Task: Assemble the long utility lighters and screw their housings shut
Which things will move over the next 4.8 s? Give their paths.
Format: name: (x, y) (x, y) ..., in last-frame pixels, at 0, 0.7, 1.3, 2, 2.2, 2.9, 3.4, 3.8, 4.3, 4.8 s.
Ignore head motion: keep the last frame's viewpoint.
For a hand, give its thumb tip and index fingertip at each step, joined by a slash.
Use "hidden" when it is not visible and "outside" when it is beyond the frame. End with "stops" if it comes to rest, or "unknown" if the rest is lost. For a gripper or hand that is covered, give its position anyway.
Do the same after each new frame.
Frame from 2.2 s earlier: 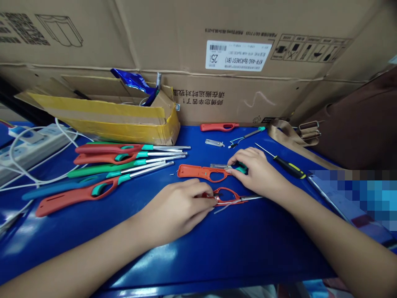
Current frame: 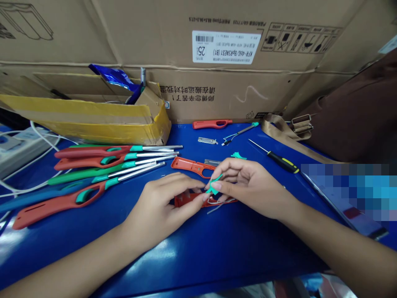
green plastic trigger: (214, 186) (209, 184) (218, 195) (216, 197) (213, 196) (211, 196) (211, 197) (213, 198) (213, 195) (212, 193)
left hand: (205, 196)/(207, 193) (200, 194)/(202, 197) (203, 199)/(208, 199) (201, 199)/(209, 198) (200, 199)/(210, 197) (198, 199)/(209, 193) (198, 200)/(215, 193) stops
right hand: (209, 187)/(214, 181) (213, 191)/(208, 186) (228, 197)/(233, 203) (224, 198)/(230, 206) (224, 196)/(226, 204) (226, 195)/(228, 205) (223, 197)/(225, 206) (225, 198)/(224, 208) (222, 194)/(223, 201) (216, 196)/(223, 197)

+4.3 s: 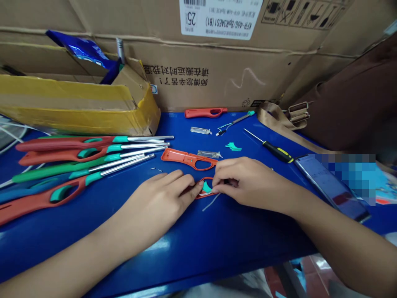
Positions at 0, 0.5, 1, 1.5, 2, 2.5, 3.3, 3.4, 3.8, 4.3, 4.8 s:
left hand: (192, 197)/(199, 188) (192, 197)/(203, 189) (194, 197)/(205, 195) (194, 198)/(204, 194) (195, 197)/(205, 194) (195, 198)/(203, 194) (196, 196)/(207, 194) (194, 196)/(208, 194) (192, 196)/(207, 195) stops
right hand: (216, 187)/(217, 193) (210, 189)/(217, 189) (215, 186)/(214, 191) (218, 187)/(214, 193) (220, 187)/(215, 197) (217, 187)/(216, 196) (215, 187)/(215, 196) (215, 188)/(215, 196) (219, 188)/(218, 197) (225, 190)/(219, 195) (218, 186)/(213, 192)

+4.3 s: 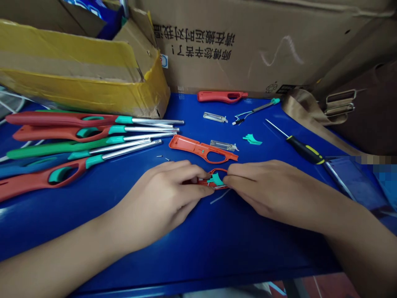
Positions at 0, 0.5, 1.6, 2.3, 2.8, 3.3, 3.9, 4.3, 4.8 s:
clear plastic fuel tank: (223, 146) (223, 146) (216, 158) (196, 160) (199, 168) (200, 170) (201, 174) stops
left hand: (203, 193)/(218, 193) (207, 193)/(217, 193) (205, 178)/(217, 149) (204, 166)/(205, 174) (205, 170)/(205, 174) (206, 171)/(209, 179) (206, 174)/(210, 184) (209, 175)/(210, 184) (208, 177)/(210, 186)
right hand: (240, 188)/(232, 193) (234, 184)/(226, 189) (233, 160)/(228, 160) (231, 200)/(228, 207) (227, 190)/(222, 197) (221, 178)/(218, 182) (220, 177)/(222, 183) (222, 177)/(221, 184) (221, 177)/(221, 186)

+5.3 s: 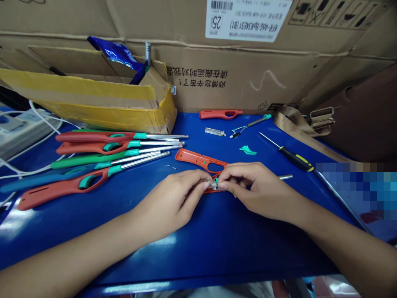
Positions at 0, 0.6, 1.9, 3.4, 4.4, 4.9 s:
left hand: (209, 184)/(213, 190) (208, 183)/(214, 184) (209, 183)/(214, 186) (208, 182)/(214, 183) (210, 181)/(220, 183) (203, 179)/(208, 180)
right hand: (221, 183)/(219, 192) (221, 178)/(221, 192) (222, 181)/(219, 187) (221, 179)/(219, 186) (219, 179)/(220, 185) (225, 178)/(217, 175)

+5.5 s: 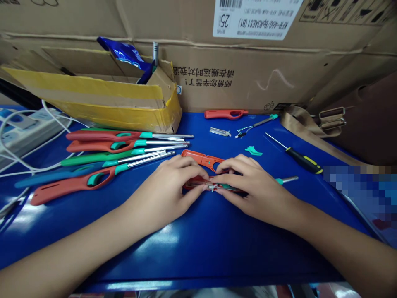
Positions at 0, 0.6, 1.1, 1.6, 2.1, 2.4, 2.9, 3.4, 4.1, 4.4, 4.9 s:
clear plastic fuel tank: (207, 187) (202, 186) (198, 187) hidden hidden hidden hidden hidden hidden hidden hidden
left hand: (206, 185)/(209, 183) (205, 185)/(206, 184) (205, 191)/(209, 175) (211, 193)/(220, 191) (210, 192)/(219, 189) (211, 192)/(219, 189) (210, 191)/(222, 187) (210, 190)/(221, 189) (215, 191)/(220, 193) stops
right hand: (220, 189)/(208, 185) (224, 199)/(208, 188) (246, 180)/(240, 180) (247, 183)/(249, 191) (248, 185)/(245, 189) (255, 184)/(251, 196) (241, 184)/(233, 184) (236, 187)/(237, 191) (232, 189)/(233, 193) stops

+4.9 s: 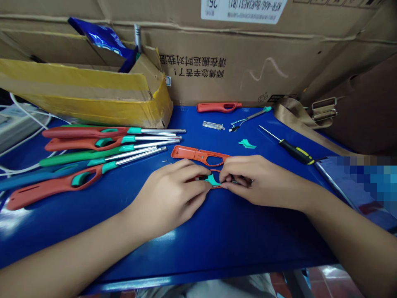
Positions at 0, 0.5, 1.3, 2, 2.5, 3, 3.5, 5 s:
left hand: (208, 189)/(213, 190) (210, 193)/(213, 190) (208, 191)/(214, 188) (209, 189)/(215, 189) (209, 189)/(214, 185) (209, 187)/(213, 181) (196, 185)/(197, 172) (199, 186)/(200, 183)
right hand: (226, 184)/(225, 188) (224, 180)/(226, 186) (224, 183)/(224, 190) (221, 182)/(223, 188) (234, 177)/(234, 179) (232, 175)/(236, 183) (240, 150)/(237, 148) (212, 180)/(210, 177)

